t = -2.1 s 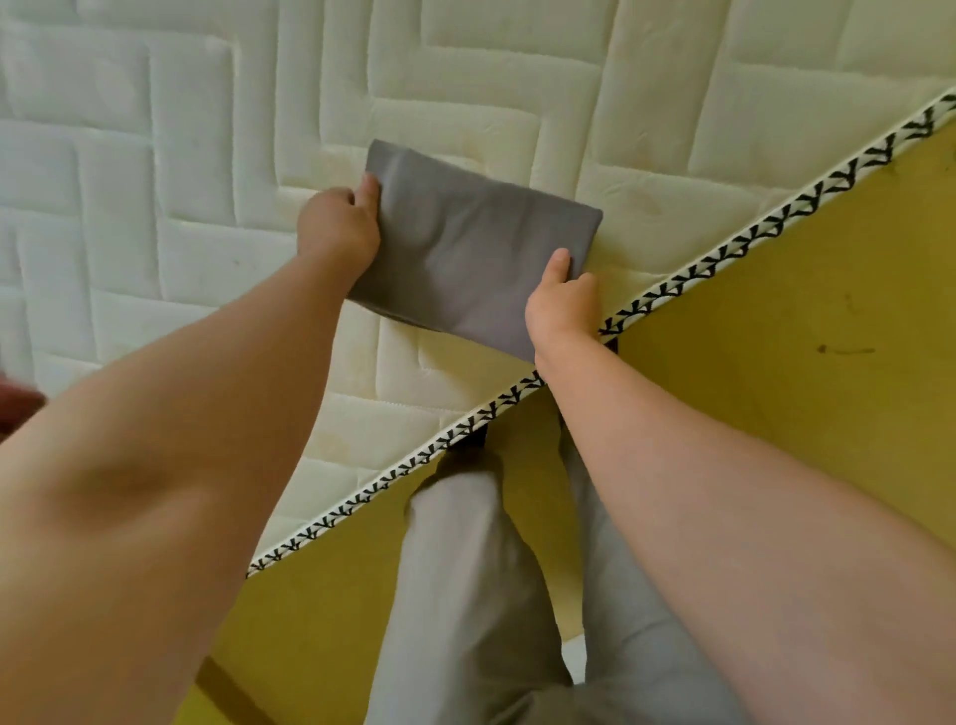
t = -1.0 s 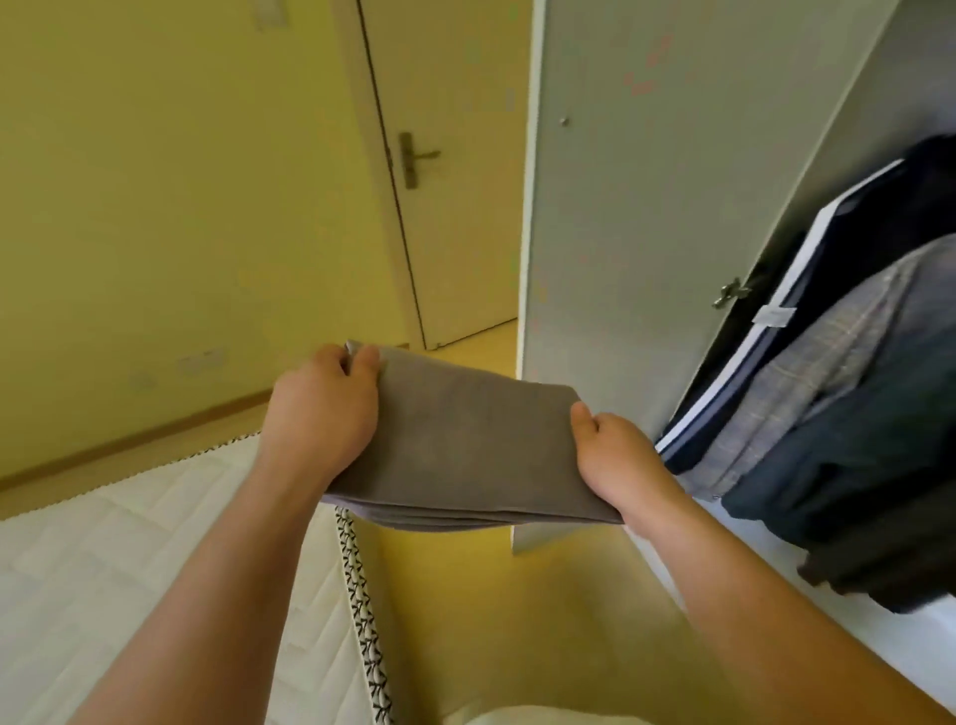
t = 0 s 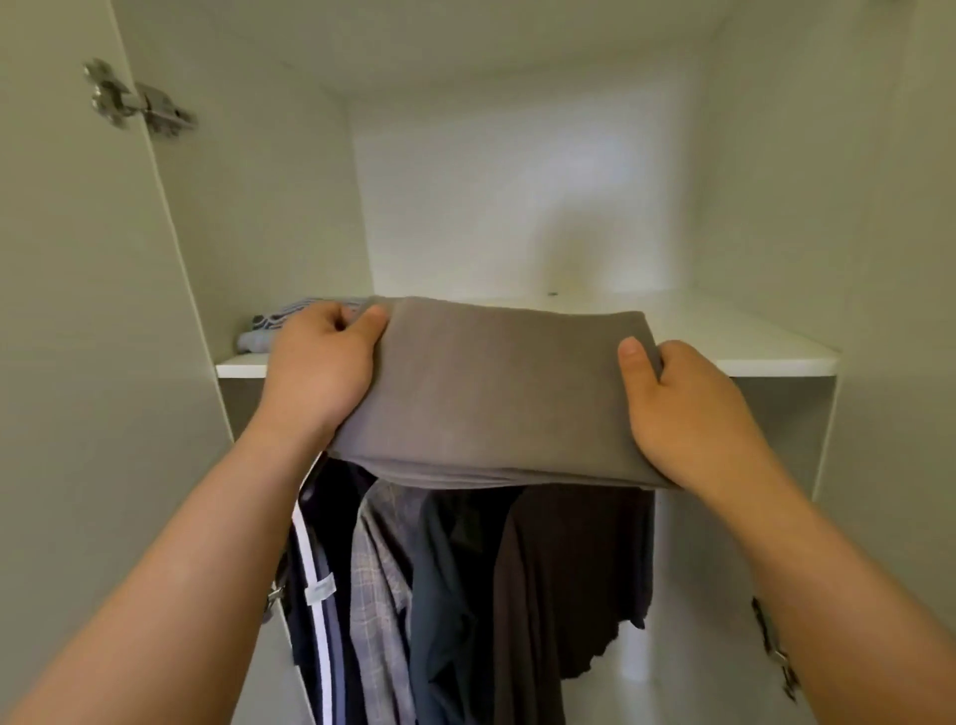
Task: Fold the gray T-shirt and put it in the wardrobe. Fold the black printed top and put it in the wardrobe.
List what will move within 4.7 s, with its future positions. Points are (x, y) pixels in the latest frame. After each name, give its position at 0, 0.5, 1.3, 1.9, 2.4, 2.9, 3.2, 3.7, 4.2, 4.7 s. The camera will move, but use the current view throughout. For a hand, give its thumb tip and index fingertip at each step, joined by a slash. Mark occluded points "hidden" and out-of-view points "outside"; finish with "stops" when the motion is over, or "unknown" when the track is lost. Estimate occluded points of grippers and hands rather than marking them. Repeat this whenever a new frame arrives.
folded gray T-shirt: (500, 392) (643, 341) (664, 322) (606, 333) hidden hidden hidden hidden hidden hidden
left hand: (376, 301)/(360, 346) (571, 272)/(538, 276) (636, 326)/(637, 325) (732, 493)/(723, 536) unknown
right hand: (626, 335)/(642, 385) (760, 276)/(775, 276) (729, 313)/(724, 336) (930, 571)/(921, 687) unknown

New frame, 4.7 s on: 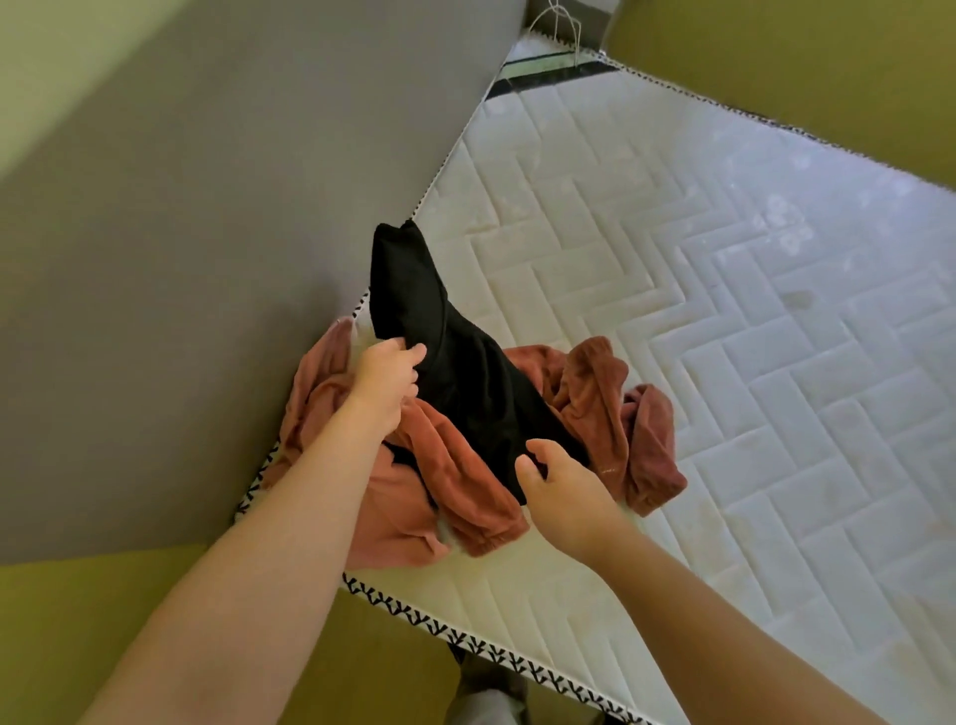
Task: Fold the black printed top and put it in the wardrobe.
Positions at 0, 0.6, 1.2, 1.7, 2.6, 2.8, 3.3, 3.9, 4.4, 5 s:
black top with teddy bear print: (463, 366) (769, 489) outside outside outside outside outside outside outside outside
left hand: (418, 353)/(423, 350) outside outside unknown
right hand: (520, 454)/(527, 433) outside unknown

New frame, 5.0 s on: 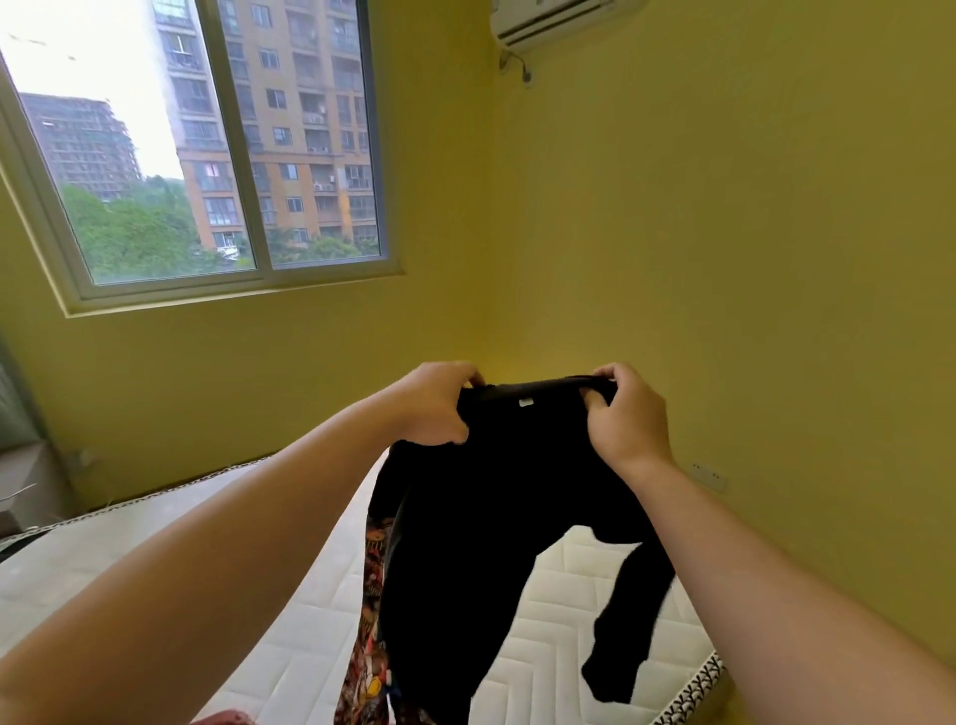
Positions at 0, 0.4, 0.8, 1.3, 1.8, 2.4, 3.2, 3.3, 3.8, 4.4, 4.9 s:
black top with teddy bear print: (478, 531) (512, 547) (533, 540) (511, 522) (543, 576) (537, 504) (533, 543) (525, 544) (444, 542) (460, 528) (472, 522)
left hand: (462, 430)/(479, 395) (433, 418)/(442, 420) (464, 412)/(469, 393) (476, 388)/(443, 399) (580, 432)/(556, 395) (485, 494)/(463, 475) (518, 379)/(531, 377) (539, 379)/(538, 385) (478, 366)/(485, 363) (375, 421)/(364, 417) (361, 438)/(368, 453)
right hand: (592, 385)/(587, 381) (568, 391)/(581, 420) (608, 441)/(615, 409) (565, 391)/(554, 414) (560, 396)/(571, 342) (576, 374)/(572, 351) (548, 408)/(555, 381) (556, 430)/(586, 399) (509, 508)/(522, 487) (580, 420)/(576, 411) (613, 444)/(616, 439)

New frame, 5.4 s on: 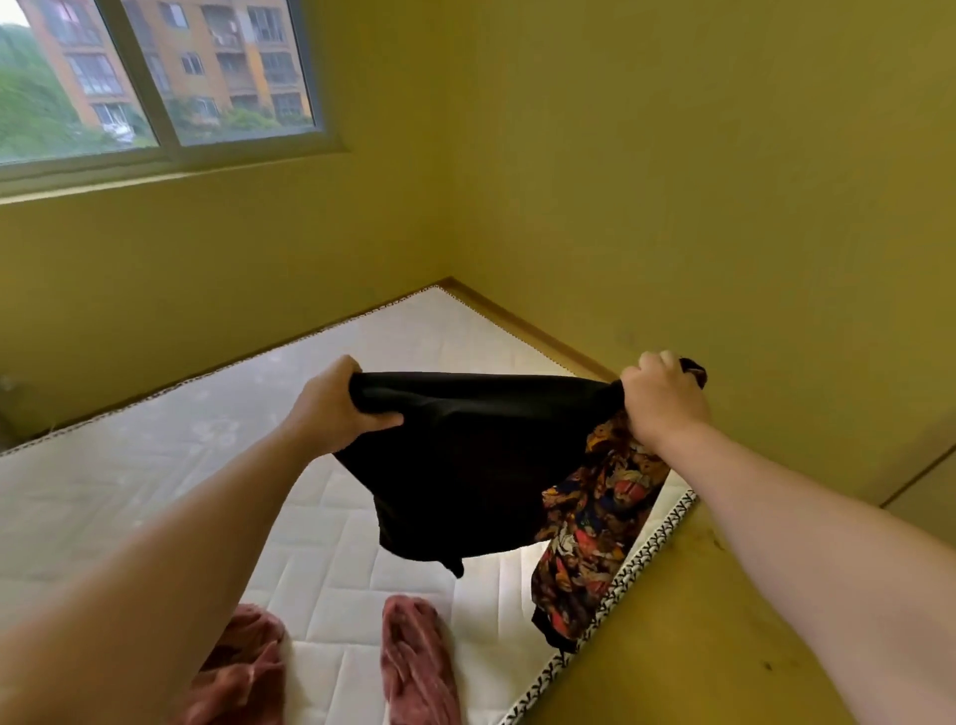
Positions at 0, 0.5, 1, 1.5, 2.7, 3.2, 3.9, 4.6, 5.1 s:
black top with teddy bear print: (500, 466) (489, 516) (486, 577) (518, 624) (543, 497) (526, 488) (517, 496) (495, 498) (485, 494)
left hand: (385, 414)/(360, 392) (359, 439)/(361, 448) (341, 511)/(345, 511) (377, 528)/(373, 513) (477, 452)/(455, 449) (453, 429)/(442, 411) (475, 449)/(458, 442) (395, 523)/(384, 542) (337, 501)/(326, 498)
right hand: (652, 399)/(635, 395) (652, 439)/(640, 442) (657, 515)/(653, 488) (661, 521)/(651, 484) (561, 431)/(563, 417) (535, 419)/(527, 392) (520, 448)/(518, 432) (435, 462)/(427, 445) (419, 464)/(417, 446)

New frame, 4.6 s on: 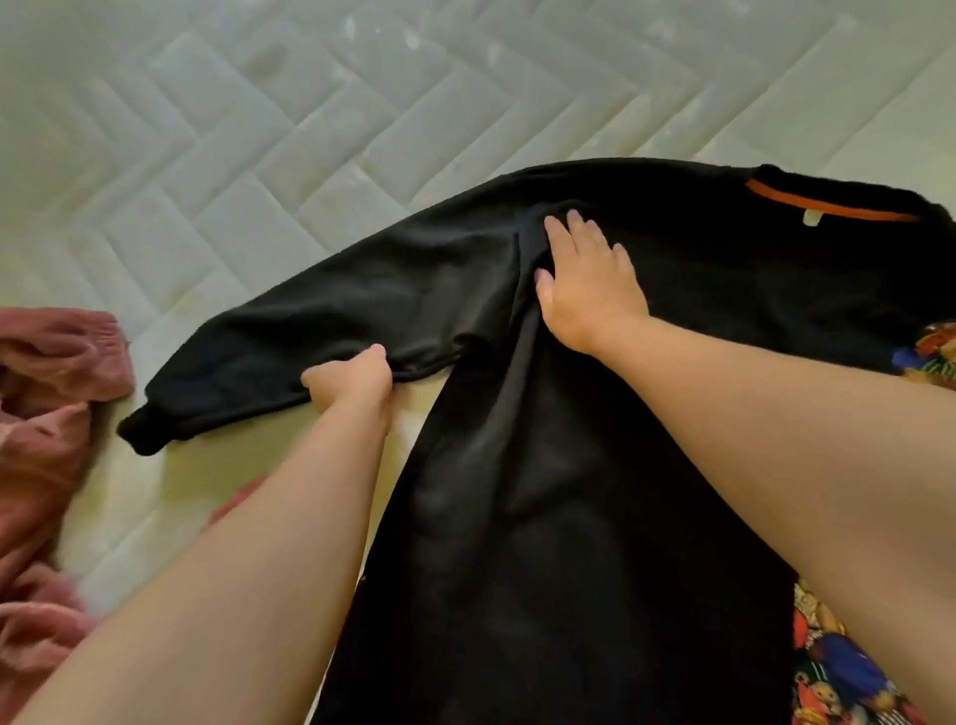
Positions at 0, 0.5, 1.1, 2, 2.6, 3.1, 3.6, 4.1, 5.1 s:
black top with teddy bear print: (612, 448) (606, 410) (595, 394) (602, 393) (620, 427) (656, 465) (650, 454) (696, 451) (770, 408)
left hand: (373, 346)/(339, 365) (323, 224)/(315, 206) (374, 270)/(334, 277) (474, 283)/(394, 225) (476, 293)/(388, 260) (460, 304)/(482, 234) (471, 319)/(511, 254) (578, 270)/(579, 243) (894, 202)/(893, 175)
right hand: (539, 270)/(554, 214) (509, 251)/(541, 202) (511, 250)/(542, 199) (507, 260)/(541, 231) (698, 161)/(709, 164) (843, 367)/(886, 355) (885, 386)/(937, 370) outside outside

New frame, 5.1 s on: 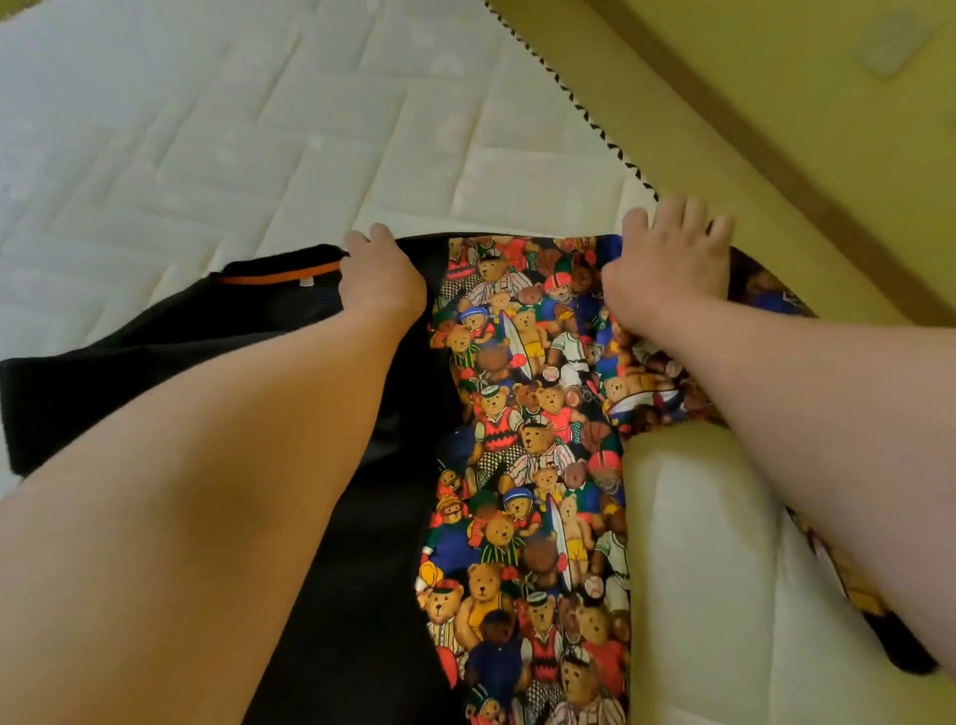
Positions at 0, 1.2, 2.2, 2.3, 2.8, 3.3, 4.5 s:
black top with teddy bear print: (381, 501) (403, 479) (356, 505) (359, 510) (375, 549) (354, 580) (380, 635)
left hand: (392, 273)/(384, 251) (398, 269)/(372, 236) (583, 366)/(564, 347) (589, 362)/(571, 351) (519, 584)/(508, 601) outside outside
right hand: (626, 256)/(644, 235) (612, 275)/(631, 259) (614, 275)/(633, 256) (614, 275)/(633, 259) (621, 277)/(631, 247) (629, 561)/(639, 574) (646, 713)/(670, 690)

